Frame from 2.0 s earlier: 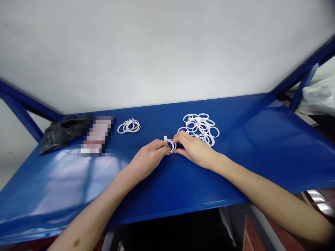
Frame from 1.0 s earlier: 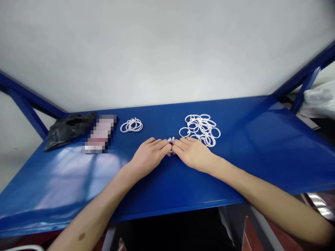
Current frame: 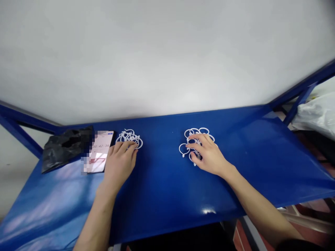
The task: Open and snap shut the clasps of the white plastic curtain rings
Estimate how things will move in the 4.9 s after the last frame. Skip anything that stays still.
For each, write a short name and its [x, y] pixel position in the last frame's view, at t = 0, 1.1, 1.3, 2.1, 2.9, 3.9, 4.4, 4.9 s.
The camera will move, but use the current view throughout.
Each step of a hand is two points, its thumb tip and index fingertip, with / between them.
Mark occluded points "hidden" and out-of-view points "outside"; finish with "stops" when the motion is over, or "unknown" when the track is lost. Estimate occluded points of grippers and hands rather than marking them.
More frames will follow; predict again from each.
white plastic curtain ring: hidden [171, 160] [168, 158] [175, 167] [174, 166] [173, 162] stops
white plastic curtain ring: hidden [191, 157] [192, 157] [178, 171] [176, 166] [174, 162] stops
white plastic curtain ring: hidden hidden hidden hidden [200, 157] [199, 159] [198, 160] [187, 163]
left hand: [136, 150]/[140, 145] [170, 167]/[172, 167] [168, 165]/[170, 163] [172, 172]/[175, 173] [173, 173]/[174, 174] [169, 169]/[176, 166] [167, 167]/[176, 167] [168, 165]/[174, 165]
right hand: [192, 152]/[187, 147] [195, 150]/[190, 147] [199, 161]/[194, 158] [192, 154]/[186, 156] [178, 170]/[177, 171] [197, 153]/[197, 151] [202, 166]/[200, 167] [185, 174]/[186, 167]

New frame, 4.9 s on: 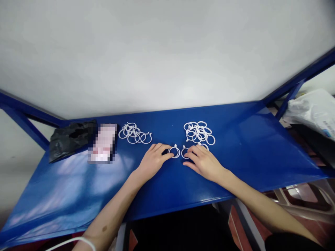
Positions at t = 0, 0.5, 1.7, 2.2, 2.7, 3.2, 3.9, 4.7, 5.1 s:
white plastic curtain ring: [174, 152] [174, 151] [175, 152] [174, 156] [174, 154] [156, 138] [146, 137] stops
white plastic curtain ring: [175, 153] [174, 152] [175, 152] [175, 156] [174, 154] [157, 139] [148, 137] stops
white plastic curtain ring: [186, 153] [182, 151] [176, 152] [175, 156] [175, 154] [157, 138] [145, 137] stops
white plastic curtain ring: hidden hidden [204, 149] [204, 149] [204, 149] [204, 149] [204, 149] [204, 150] [199, 156]
left hand: [168, 155]/[174, 155] [170, 156]/[173, 153] [171, 155]/[173, 152] [174, 161]/[172, 165] [172, 157]/[171, 164] [156, 145]/[160, 144] [174, 155]/[177, 151] stops
right hand: [185, 162]/[186, 157] [184, 158]/[182, 157] [178, 158]/[176, 158] [178, 160]/[179, 163] [178, 157]/[179, 161] [177, 159]/[172, 152] [180, 155]/[175, 151] [205, 154]/[208, 146] [204, 158]/[204, 152]

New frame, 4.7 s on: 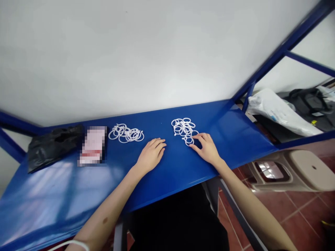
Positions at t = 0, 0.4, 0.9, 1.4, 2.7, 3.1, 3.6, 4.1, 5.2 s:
white plastic curtain ring: [189, 141] [185, 147] [183, 146] [164, 147] [167, 148] [167, 150] [167, 151] [166, 150] [140, 141]
white plastic curtain ring: hidden [192, 142] [193, 141] [180, 143] [168, 148] [168, 150] [168, 151] [167, 150] [141, 142]
left hand: [163, 148]/[167, 146] [162, 148]/[166, 146] [186, 154]/[184, 153] [164, 153]/[165, 151] [167, 156]/[170, 153] [167, 157]/[169, 156] [167, 155]/[166, 158] [165, 153]/[166, 156] [145, 146]/[147, 145]
right hand: [190, 144]/[192, 138] [190, 148]/[190, 143] [195, 144]/[193, 143] [181, 149]/[180, 149] [174, 146]/[171, 144] [169, 155]/[169, 153] [169, 155]/[172, 158] [169, 152]/[170, 154] [182, 136]/[182, 136]

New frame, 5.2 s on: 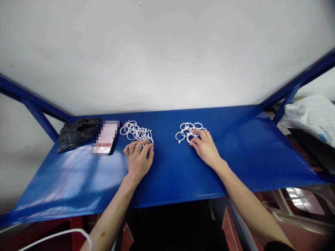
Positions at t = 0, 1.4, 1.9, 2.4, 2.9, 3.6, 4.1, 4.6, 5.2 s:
bunch of white curtain rings: [193, 138] [176, 151] [176, 150] [177, 150] [177, 150] [176, 148] [176, 148] [175, 152] [174, 153]
left hand: [151, 146]/[152, 146] [170, 159]/[174, 158] [170, 157]/[174, 155] [171, 157]/[173, 152] [172, 157]/[172, 154] [171, 156]/[173, 152] [173, 151]/[175, 150] [176, 156]/[175, 154] [173, 155]/[174, 157]
right hand: [191, 142]/[191, 142] [177, 161]/[176, 153] [181, 155]/[178, 153] [181, 156]/[180, 155] [177, 159]/[179, 157] [181, 153]/[178, 154] [179, 154]/[177, 153] [179, 155]/[178, 155] [180, 155]/[178, 157]

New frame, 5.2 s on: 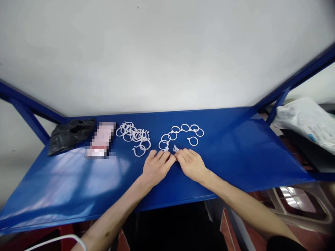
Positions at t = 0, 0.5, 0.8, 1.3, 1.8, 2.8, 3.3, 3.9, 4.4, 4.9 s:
bunch of white curtain rings: [172, 154] [143, 138] [144, 136] hidden hidden hidden hidden hidden hidden hidden
pair of white curtain rings: [164, 142] [164, 142] [164, 142] [163, 141] [163, 144] [167, 149] [165, 149] [162, 147] [170, 148] [169, 150]
white plastic curtain ring: [172, 136] [172, 136] [174, 139] [177, 142] [176, 141] [177, 140] [176, 141] [165, 147] [170, 148] [170, 149]
left hand: [171, 157]/[172, 159] [145, 142]/[149, 138] [156, 148]/[161, 142] [160, 148]/[163, 145] [166, 147]/[164, 147] [167, 154]/[168, 154] [170, 154]/[168, 153] [155, 147]/[160, 146] [162, 152]/[166, 145] [166, 154]/[168, 147]
right hand: [178, 156]/[176, 158] [175, 143]/[171, 138] [175, 145]/[174, 143] [175, 147]/[178, 148] [175, 147]/[174, 146] [175, 145]/[176, 144] [174, 145]/[174, 145] [161, 154]/[165, 152] [171, 154]/[170, 154] [173, 154]/[169, 156]

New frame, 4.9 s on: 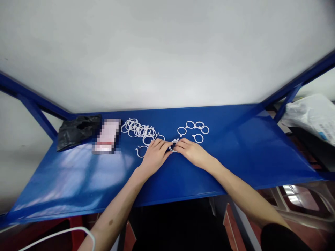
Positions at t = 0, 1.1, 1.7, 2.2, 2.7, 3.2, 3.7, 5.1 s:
pair of white curtain rings: [174, 146] [172, 149] [171, 145] [164, 140] [159, 138] [163, 143] [165, 148] [160, 140]
white plastic curtain ring: [175, 146] [172, 149] [171, 145] [166, 140] [160, 138] [163, 144] [166, 150] [161, 140]
white plastic curtain ring: [182, 130] [182, 130] [182, 130] [182, 130] [182, 130] [182, 130] [181, 131] [176, 147]
white plastic curtain ring: [198, 138] [198, 138] [198, 138] [198, 138] [199, 138] [199, 138] [187, 132] [177, 147]
left hand: [171, 151]/[173, 144] [172, 154]/[170, 156] [171, 149]/[169, 153] [165, 145]/[166, 146] [161, 143]/[162, 140] [165, 146]/[166, 145] [167, 147]/[169, 146] [175, 152]/[175, 152]
right hand: [178, 151]/[174, 152] [175, 152]/[176, 153] [175, 148]/[176, 150] [176, 146]/[172, 141] [184, 137]/[181, 134] [199, 135]/[197, 133] [183, 127]/[182, 129] [179, 152]/[179, 152]

